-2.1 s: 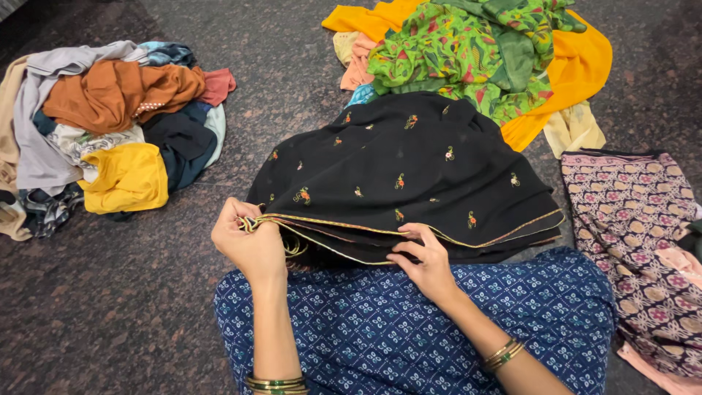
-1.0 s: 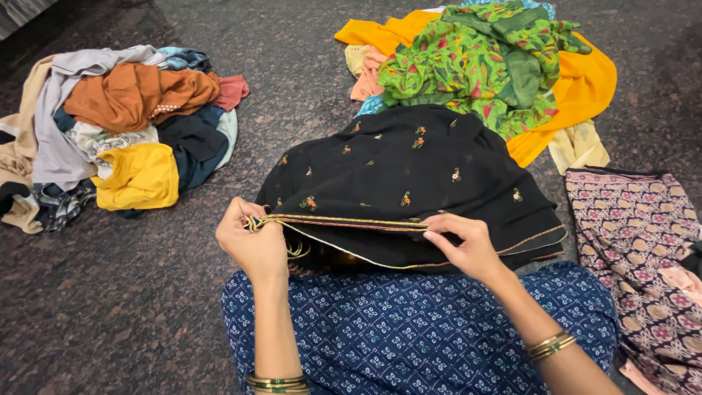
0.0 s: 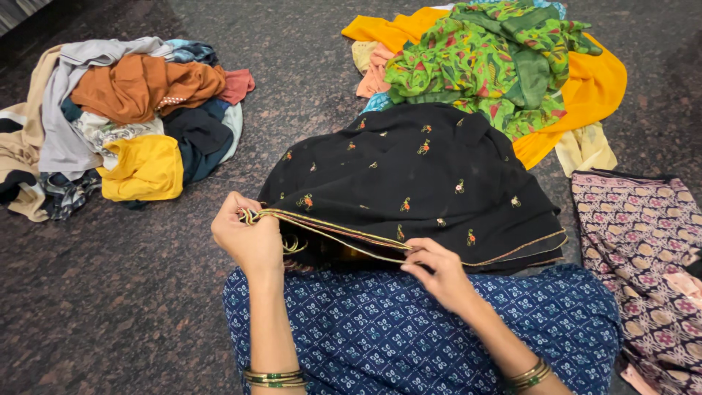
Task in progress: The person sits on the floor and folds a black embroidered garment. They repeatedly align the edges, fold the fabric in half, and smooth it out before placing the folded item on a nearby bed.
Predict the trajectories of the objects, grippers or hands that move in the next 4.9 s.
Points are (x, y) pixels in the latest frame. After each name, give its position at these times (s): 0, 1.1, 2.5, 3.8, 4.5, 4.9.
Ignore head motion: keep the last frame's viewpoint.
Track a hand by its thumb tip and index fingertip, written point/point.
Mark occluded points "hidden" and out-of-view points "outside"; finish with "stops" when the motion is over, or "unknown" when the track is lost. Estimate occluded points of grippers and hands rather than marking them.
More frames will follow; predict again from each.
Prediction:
black embroidered garment: (404, 187) (404, 192) (440, 191) (436, 179) (439, 173) (437, 179)
left hand: (261, 213)/(256, 217) (379, 237)/(370, 193) (388, 221)/(388, 208) (361, 198)/(359, 186) stops
right hand: (403, 268)/(408, 260) (394, 222)/(391, 227) (639, 313)/(637, 302) (507, 248)/(500, 234) (494, 242)/(501, 232) (514, 235)/(520, 229)

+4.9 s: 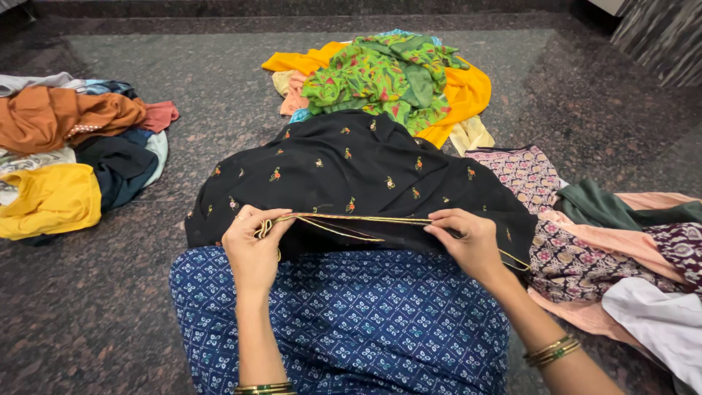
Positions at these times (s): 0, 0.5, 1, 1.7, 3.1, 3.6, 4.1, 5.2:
right hand: (430, 229)/(434, 222) (438, 234)/(433, 227) (422, 237)/(423, 229) (433, 226)/(436, 223) (436, 227)/(438, 219) (434, 217)/(437, 213) (430, 234)/(442, 234) (427, 245)/(433, 239)

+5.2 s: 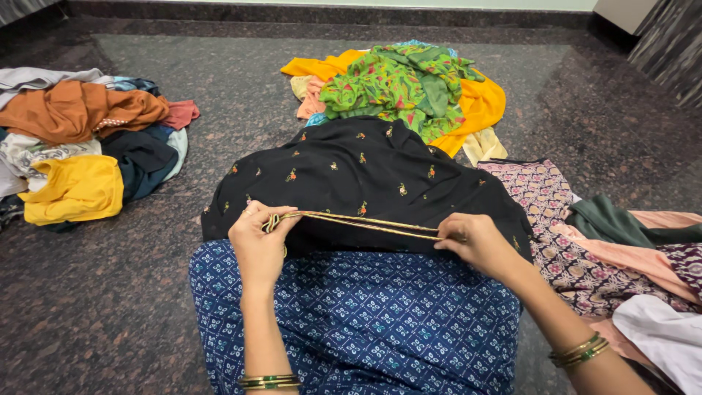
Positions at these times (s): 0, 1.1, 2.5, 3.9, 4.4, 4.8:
black embroidered garment: (364, 189) (376, 161) (376, 206) (370, 219) stops
left hand: (298, 215)/(292, 205) (278, 42)/(268, 27) (372, 138)/(378, 117) (358, 219)/(355, 212) stops
right hand: (437, 247)/(444, 241) (464, 81)/(464, 80) (381, 152)/(376, 152) (504, 260)/(511, 243) (502, 241)/(497, 231) (505, 257)/(496, 245)

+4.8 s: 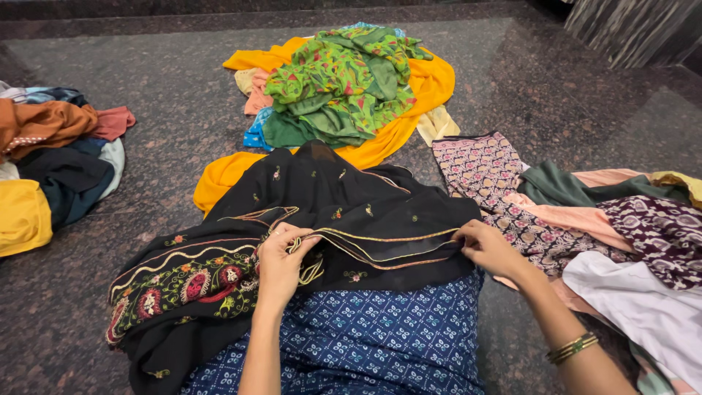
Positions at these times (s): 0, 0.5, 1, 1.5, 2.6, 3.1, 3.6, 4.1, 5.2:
black embroidered garment: (326, 236) (325, 237) (328, 237) (330, 237) outside outside outside outside outside
right hand: (465, 250)/(456, 239) (461, 233)/(463, 232) (450, 248)/(450, 240) (473, 223)/(475, 219) outside outside outside outside outside

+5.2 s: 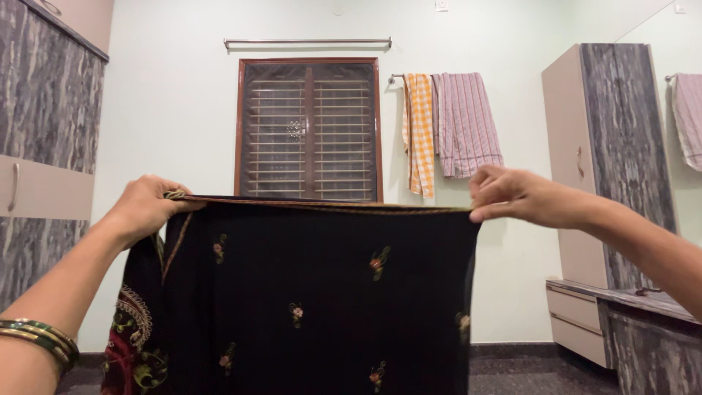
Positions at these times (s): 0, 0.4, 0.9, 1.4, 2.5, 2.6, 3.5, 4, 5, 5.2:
black embroidered garment: (313, 296) (337, 315) outside outside outside outside outside outside outside outside
left hand: (202, 206)/(198, 206) (240, 251)/(229, 256) (289, 331)/(277, 342) outside outside outside outside outside outside outside
right hand: (468, 219)/(480, 220) (525, 217)/(522, 215) (489, 359)/(501, 358) outside outside outside outside outside outside outside

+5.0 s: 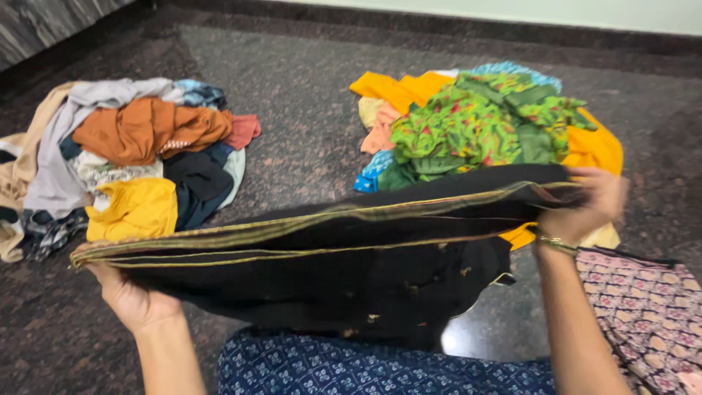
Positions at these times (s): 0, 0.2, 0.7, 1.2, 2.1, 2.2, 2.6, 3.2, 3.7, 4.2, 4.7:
black embroidered garment: (351, 263) (365, 253) (382, 264) (396, 264) (423, 262) (423, 260) (423, 265) (407, 264) (408, 264) (407, 264) (402, 270)
left hand: (100, 260)/(104, 234) (139, 218)/(130, 203) (176, 231)/(167, 218) (251, 217)/(248, 207) (312, 227)/(312, 221) (307, 230)/(307, 223) (314, 243)/(317, 234) (281, 237)/(282, 229) (286, 233)/(285, 221) (284, 232)/(284, 222) (276, 230)/(276, 217)
right hand: (548, 181)/(568, 179) (561, 235)/(557, 221) (529, 254)/(517, 244) (571, 299)/(570, 294) (383, 286)/(394, 265) (382, 282)/(391, 264) (375, 280)/(385, 259) (413, 271)/(419, 263) (390, 291)/(391, 282) (379, 299)/(383, 287) (413, 291)/(420, 294)

